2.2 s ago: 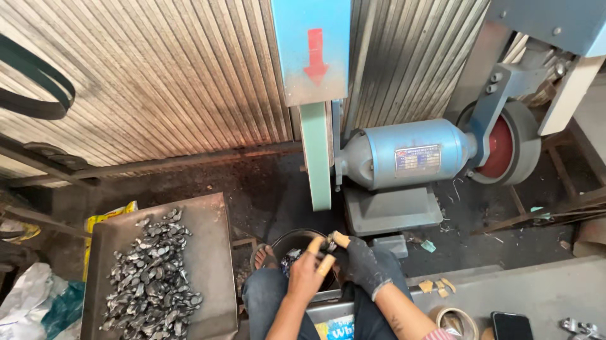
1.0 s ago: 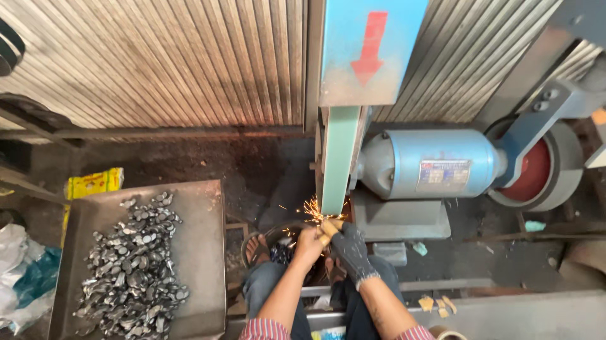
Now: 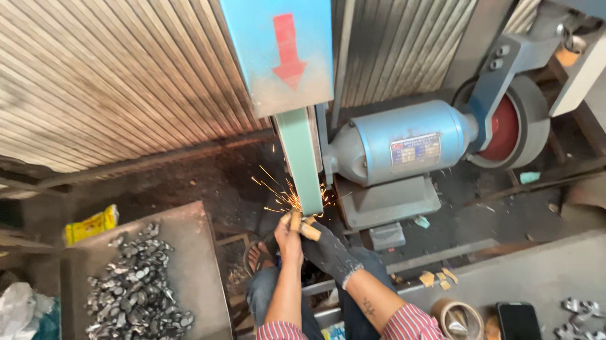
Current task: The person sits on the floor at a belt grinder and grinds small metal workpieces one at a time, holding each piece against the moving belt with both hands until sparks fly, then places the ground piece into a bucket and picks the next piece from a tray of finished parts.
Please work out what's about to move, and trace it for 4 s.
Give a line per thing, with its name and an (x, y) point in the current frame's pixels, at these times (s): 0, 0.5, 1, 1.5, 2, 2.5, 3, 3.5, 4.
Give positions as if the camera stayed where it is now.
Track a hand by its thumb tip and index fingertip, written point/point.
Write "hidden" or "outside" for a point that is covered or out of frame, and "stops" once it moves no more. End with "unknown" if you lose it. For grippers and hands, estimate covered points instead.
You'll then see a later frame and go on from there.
small metal workpiece: hidden hidden hidden (307, 262) (321, 234) (314, 227) (321, 248) (293, 221) (313, 220)
left hand: (298, 208)/(297, 202) (329, 263)/(329, 258) (194, 316)/(193, 303) (319, 270)/(312, 257) (321, 240)/(331, 241) (312, 231)/(319, 226) (325, 262)/(314, 243) (283, 221)/(285, 214) (328, 230)/(328, 229)
right hand: (305, 225)/(297, 215) (314, 235)/(312, 244) (302, 294)/(293, 274) (322, 262)/(312, 262) (321, 254)/(309, 241) (305, 246)/(300, 235) (325, 235)/(317, 238) (290, 245)/(285, 231) (318, 226)/(313, 222)

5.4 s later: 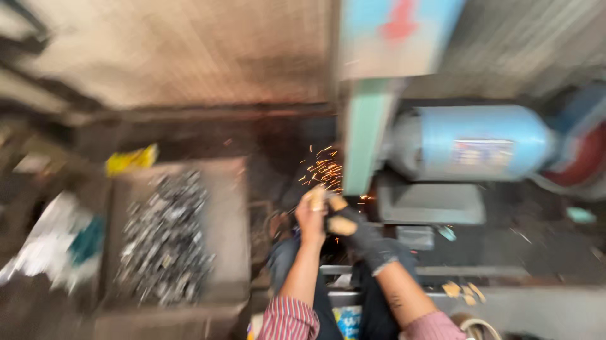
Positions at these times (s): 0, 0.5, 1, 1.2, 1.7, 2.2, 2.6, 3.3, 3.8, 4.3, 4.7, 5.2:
small metal workpiece: hidden hidden (359, 260) (358, 269) (355, 251) (345, 207) (334, 245) (335, 200) (344, 221) (342, 207) (345, 217) (335, 196)
left hand: (321, 187)/(321, 181) (217, 249)/(216, 234) (357, 259)/(362, 253) (363, 279)/(370, 270) (360, 261)/(364, 262) (340, 207)/(344, 205) (339, 248)/(336, 246) (327, 189)/(330, 183) (360, 232)/(361, 231) (354, 215)/(353, 213) (344, 217)/(350, 214) (331, 183)/(331, 177)
right hand: (327, 222)/(319, 196) (308, 258)/(311, 237) (353, 242)/(347, 238) (357, 253)/(354, 239) (348, 257)/(335, 250) (336, 208)/(339, 213) (342, 245)/(350, 235) (332, 211)/(327, 198) (344, 222)/(341, 220) (345, 206)/(352, 202) (349, 209)/(344, 210) (331, 211)/(326, 200)

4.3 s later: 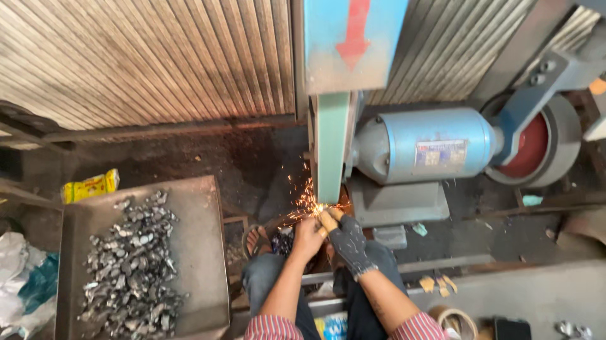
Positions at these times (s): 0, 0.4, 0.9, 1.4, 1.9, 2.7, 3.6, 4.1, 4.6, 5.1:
small metal workpiece: (318, 216) (321, 226) (309, 206) hidden hidden hidden hidden hidden hidden hidden
small metal workpiece: hidden hidden hidden hidden (316, 250) (322, 214) (322, 238) (300, 205) (326, 208) (325, 213)
left hand: (330, 223)/(329, 221) (321, 226)/(326, 223) (305, 193)/(305, 187) (200, 286)/(200, 277) (311, 249)/(313, 242) (316, 213)/(322, 209) (330, 245)/(324, 225) (302, 206)/(302, 200) (335, 220)/(335, 217) (335, 219)/(329, 214)
right hand: (321, 215)/(328, 210) (325, 217)/(320, 218) (306, 222)/(301, 211) (298, 264)/(303, 240) (320, 254)/(314, 241) (307, 213)/(311, 217) (329, 229)/(318, 235) (295, 234)/(297, 211) (327, 217)/(327, 210) (320, 216)/(330, 208)

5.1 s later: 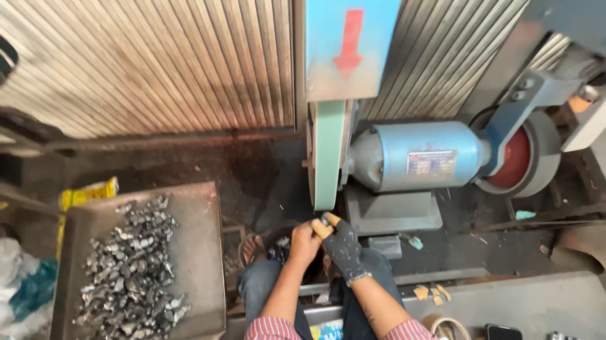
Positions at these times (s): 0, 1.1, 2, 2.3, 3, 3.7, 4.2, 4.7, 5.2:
small metal workpiece: hidden hidden hidden hidden hidden hidden (239, 273) (321, 274) (317, 225)
left hand: (331, 227)/(326, 223) (296, 231)/(272, 215) (327, 278)/(323, 261) (328, 278)/(324, 262) (324, 286)/(320, 263) (191, 295)/(190, 286) (251, 269)/(230, 252) (335, 284)/(339, 285) (313, 224)/(318, 221)
right hand: (317, 224)/(327, 216) (310, 245)/(317, 226) (307, 285)/(306, 267) (308, 285)/(305, 268) (308, 290)/(302, 273) (292, 295)/(292, 280) (294, 271)/(296, 256) (333, 274)/(320, 272) (308, 227)/(309, 225)

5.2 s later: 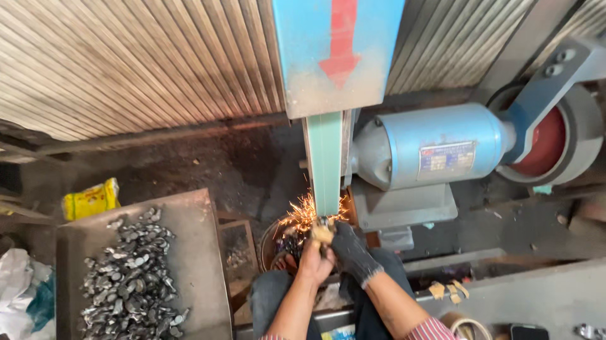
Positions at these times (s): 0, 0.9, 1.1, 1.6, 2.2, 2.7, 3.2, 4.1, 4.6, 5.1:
small metal workpiece: (322, 222) (322, 229) (307, 220) (326, 234) (325, 223) (317, 225) (302, 216) hidden hidden hidden
small metal workpiece: hidden hidden hidden hidden hidden hidden hidden (323, 263) (325, 218) (327, 247)
left hand: (318, 221)/(323, 217) (324, 234)/(318, 219) (299, 213)/(300, 203) (342, 244)/(340, 236) (335, 231)/(329, 224) (313, 225)/(316, 217) (293, 202)/(293, 198) (320, 264)/(325, 257) (325, 217)/(333, 218) (330, 254)/(334, 256)
right hand: (312, 226)/(314, 223) (327, 231)/(315, 230) (301, 234)/(299, 222) (328, 236)/(323, 234) (323, 225)/(334, 215) (322, 223)/(314, 221) (303, 237)/(297, 216) (328, 259)/(317, 253) (316, 229)/(314, 222) (327, 265)/(325, 241)

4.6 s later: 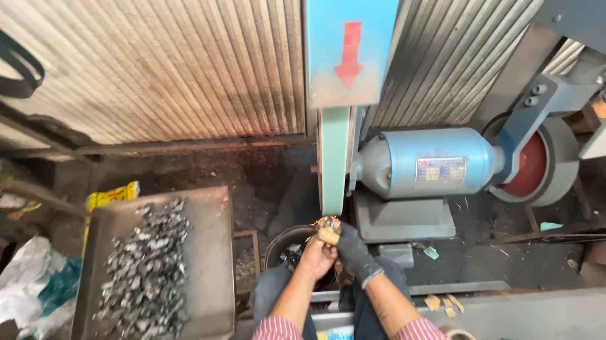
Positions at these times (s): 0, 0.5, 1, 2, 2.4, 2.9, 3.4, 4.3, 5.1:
small metal workpiece: (329, 224) (330, 251) (332, 246) (327, 228) (333, 229) (320, 221) hidden hidden hidden
small metal workpiece: hidden hidden hidden hidden hidden hidden hidden (261, 265) (337, 274)
left hand: (330, 224)/(337, 225) (332, 258)/(336, 261) (334, 249)/(329, 234) (339, 234)/(338, 232) (338, 234)/(333, 230) (316, 211)/(317, 207) (259, 256)/(257, 241) (266, 271)/(263, 263) (337, 284)/(343, 277)
right hand: (321, 232)/(319, 227) (328, 265)/(328, 244) (336, 237)/(327, 239) (330, 227)/(336, 227) (328, 235)/(338, 229) (324, 229)/(315, 220) (315, 255)/(326, 234) (304, 297)/(295, 281) (339, 276)/(329, 270)

